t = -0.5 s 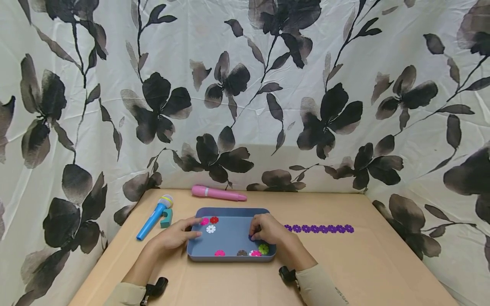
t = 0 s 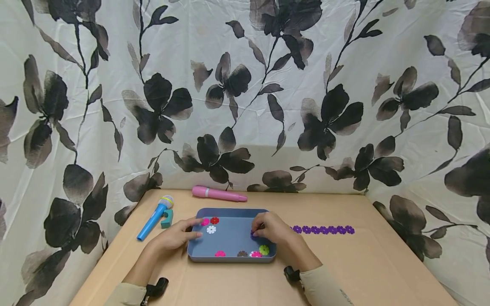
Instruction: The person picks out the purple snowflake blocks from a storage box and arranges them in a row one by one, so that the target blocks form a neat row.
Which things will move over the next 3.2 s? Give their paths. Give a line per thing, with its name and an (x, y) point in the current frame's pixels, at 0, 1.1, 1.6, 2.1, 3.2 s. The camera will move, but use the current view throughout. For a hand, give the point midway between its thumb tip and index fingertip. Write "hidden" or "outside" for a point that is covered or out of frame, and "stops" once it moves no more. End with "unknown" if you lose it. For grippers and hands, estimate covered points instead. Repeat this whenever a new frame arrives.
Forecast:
purple snowflake block: (253, 233) (318, 199) (337, 200) (354, 212) hidden
right hand: (252, 235) (319, 198) (340, 200) (357, 214) unknown

